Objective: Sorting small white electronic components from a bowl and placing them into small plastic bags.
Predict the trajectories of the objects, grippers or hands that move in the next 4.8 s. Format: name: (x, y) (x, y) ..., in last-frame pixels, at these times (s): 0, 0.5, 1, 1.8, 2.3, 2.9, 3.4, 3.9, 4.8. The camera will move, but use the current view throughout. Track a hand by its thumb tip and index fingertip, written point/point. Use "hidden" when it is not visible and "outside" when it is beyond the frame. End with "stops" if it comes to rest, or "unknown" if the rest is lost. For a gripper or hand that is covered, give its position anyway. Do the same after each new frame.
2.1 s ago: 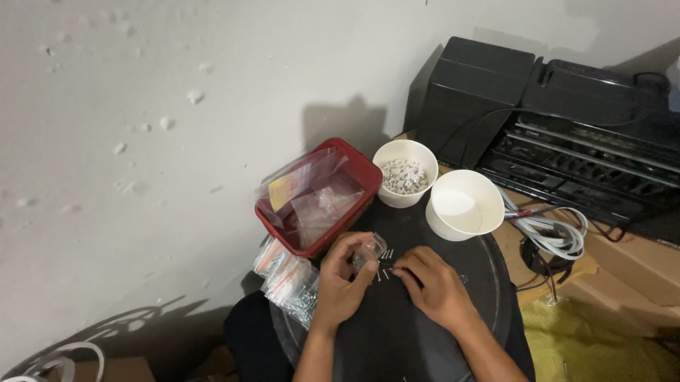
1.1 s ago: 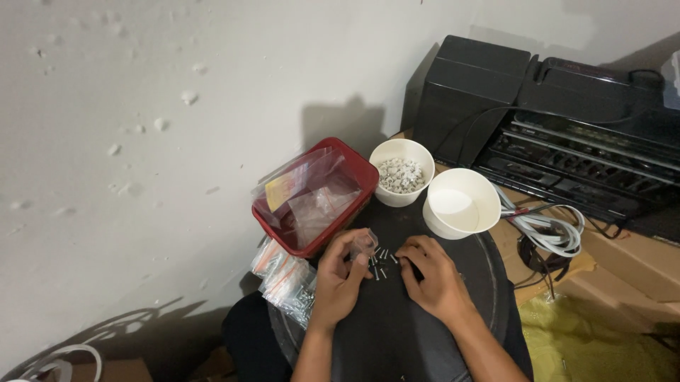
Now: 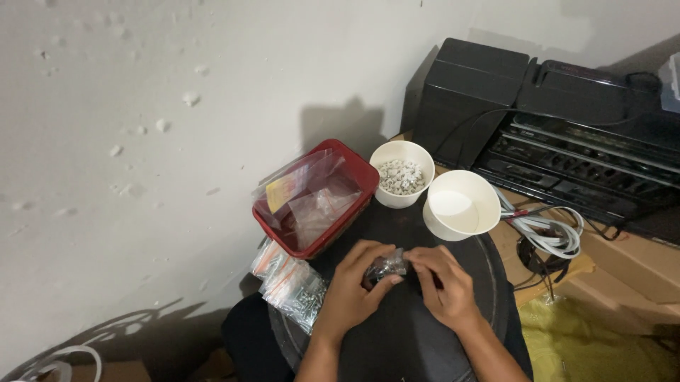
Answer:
small clear zip bag: (386, 266) (357, 246) (358, 249) (389, 266) (364, 251) (389, 266) (358, 249) (358, 247) (363, 253)
left hand: (399, 276)/(397, 249) (360, 252)/(364, 227) (363, 253)/(366, 229) (400, 276)/(398, 248) (362, 257)/(369, 230) (399, 275)/(399, 244) (355, 256)/(364, 228) (360, 254)/(363, 229) (367, 257)/(372, 232)
right hand: (418, 269)/(412, 256) (406, 262)/(391, 256) (404, 266)/(397, 263) (417, 266)/(408, 258) (403, 263)/(399, 259) (416, 265)/(411, 254) (384, 283)/(381, 281) (388, 279)/(394, 280) (403, 273)/(398, 265)

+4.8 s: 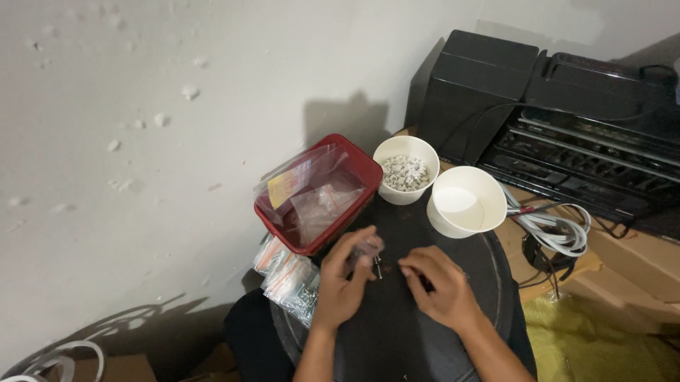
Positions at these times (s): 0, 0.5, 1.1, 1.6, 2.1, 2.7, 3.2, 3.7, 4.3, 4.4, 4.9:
small clear zip bag: (365, 250) (355, 243) (374, 249) (392, 261) (358, 245) (391, 261) (356, 246) (359, 242) (368, 248) (360, 243) (357, 244)
small silver screw: (379, 272) (386, 273) (393, 265) hidden hidden hidden hidden hidden hidden hidden hidden
left hand: (369, 255)/(374, 229) (355, 249)/(361, 223) (377, 258)/(378, 229) (398, 272)/(398, 243) (360, 252)/(363, 225) (399, 271)/(398, 244) (354, 252)/(363, 226) (363, 248)/(366, 225) (377, 251)/(378, 228) (363, 248)/(366, 224) (360, 247)/(364, 224)
right hand: (406, 270)/(401, 262) (383, 287)/(389, 280) (402, 267)/(401, 269) (418, 268)/(414, 259) (386, 269)/(383, 263) (417, 260)/(413, 254) (396, 258)/(385, 243) (391, 246)/(388, 244) (410, 245)/(405, 233) (401, 248)/(394, 241) (388, 256)/(385, 255)

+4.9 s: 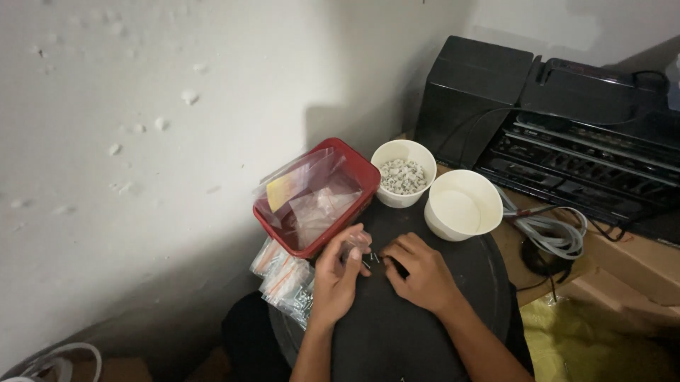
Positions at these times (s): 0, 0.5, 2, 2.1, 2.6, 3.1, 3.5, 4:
small clear zip bag: (355, 246) (362, 246) (375, 253) (377, 254) (354, 249) (369, 252) (370, 252) (356, 246)
small silver screw: hidden hidden hidden hidden (377, 256) (394, 246) hidden hidden
left hand: (358, 249)/(362, 227) (366, 250)/(367, 228) (384, 260)/(381, 235) (386, 262)/(383, 234) (356, 253)/(361, 228) (376, 256)/(376, 232) (379, 257)/(378, 233) (357, 251)/(360, 229)
right hand: (386, 258)/(382, 257) (394, 248)/(388, 246) (406, 247)/(408, 254) (403, 253)/(404, 259) (382, 261)/(372, 254) (404, 247)/(398, 251) (404, 251)/(408, 266) (372, 267)/(375, 268)

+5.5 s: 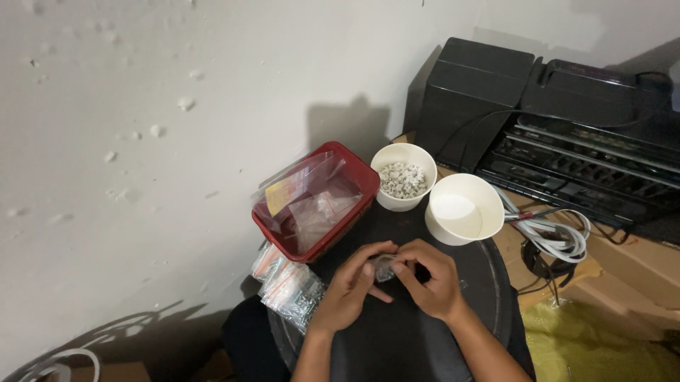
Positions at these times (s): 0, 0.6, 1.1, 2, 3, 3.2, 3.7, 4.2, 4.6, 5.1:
small clear zip bag: (384, 267) (385, 264) (385, 264) (387, 272) (391, 274) (388, 274) (391, 276) (395, 273) (391, 272) (335, 283)
left hand: (374, 266)/(393, 244) (384, 267)/(385, 253) (381, 263)/(385, 250) (381, 258)/(382, 257) (382, 260)/(382, 266) (380, 258)/(380, 271) (381, 260)/(381, 269) (387, 265)/(389, 263) (387, 267)/(389, 264) (330, 275)/(333, 271)
right hand: (396, 262)/(392, 266) (392, 259)/(389, 263) (388, 266)/(383, 258) (393, 259)/(389, 263) (393, 260)/(392, 270) (391, 260)/(387, 265) (393, 259)/(389, 261) (399, 254)/(392, 259) (399, 255)/(392, 259) (357, 289)/(352, 262)

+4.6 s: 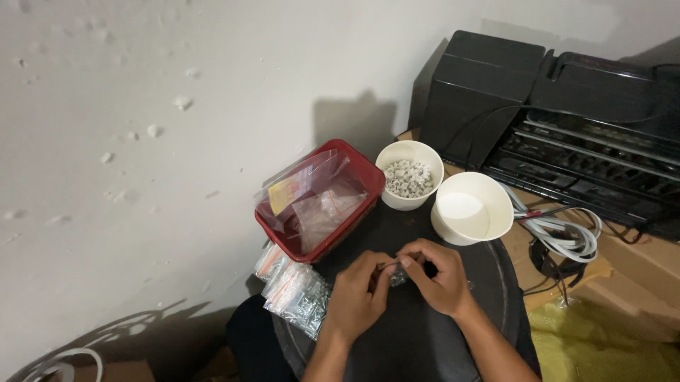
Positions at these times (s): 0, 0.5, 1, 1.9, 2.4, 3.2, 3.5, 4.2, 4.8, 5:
small clear zip bag: (395, 273) (338, 284) (302, 304) stops
left hand: (391, 269)/(394, 265) (333, 276)/(336, 272) (281, 289)/(277, 280) (277, 290)/(283, 279) (275, 284)/(276, 277) (399, 272)/(407, 258) (400, 271)/(406, 256) (401, 271)/(411, 258) stops
right hand: (403, 256)/(396, 260) (361, 291)/(356, 263) (314, 302)/(313, 296) (317, 300)/(311, 286) (322, 296)/(319, 288) (408, 173)/(395, 162) (392, 174)/(385, 169) (389, 177)/(392, 178) (392, 179)/(394, 182) (390, 181)/(396, 184)

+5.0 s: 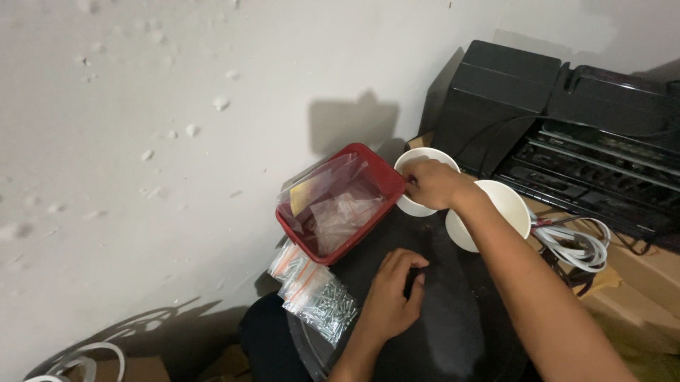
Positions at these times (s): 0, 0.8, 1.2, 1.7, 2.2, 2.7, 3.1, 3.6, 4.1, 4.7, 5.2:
handful of white plastic clips: hidden (441, 158) (440, 270) (446, 274) stops
pinch of white plastic clips: hidden hidden hidden hidden hidden hidden hidden hidden (415, 188) (444, 196) (448, 275)
left hand: (419, 275)/(426, 266) (406, 276)/(421, 265) (402, 277)/(416, 265) (407, 271)/(417, 264) (414, 266)/(418, 266) (415, 265)/(419, 266) (407, 264)/(416, 262) stops
right hand: (404, 185)/(409, 189) (428, 159)/(427, 171) (433, 268)/(434, 276) (442, 285)/(443, 266) (489, 283)/(487, 280) (451, 295)/(447, 273) (465, 276)/(455, 266) (409, 188)/(417, 196) (411, 197)/(410, 193) (434, 191)/(436, 198) (444, 282)/(441, 273)

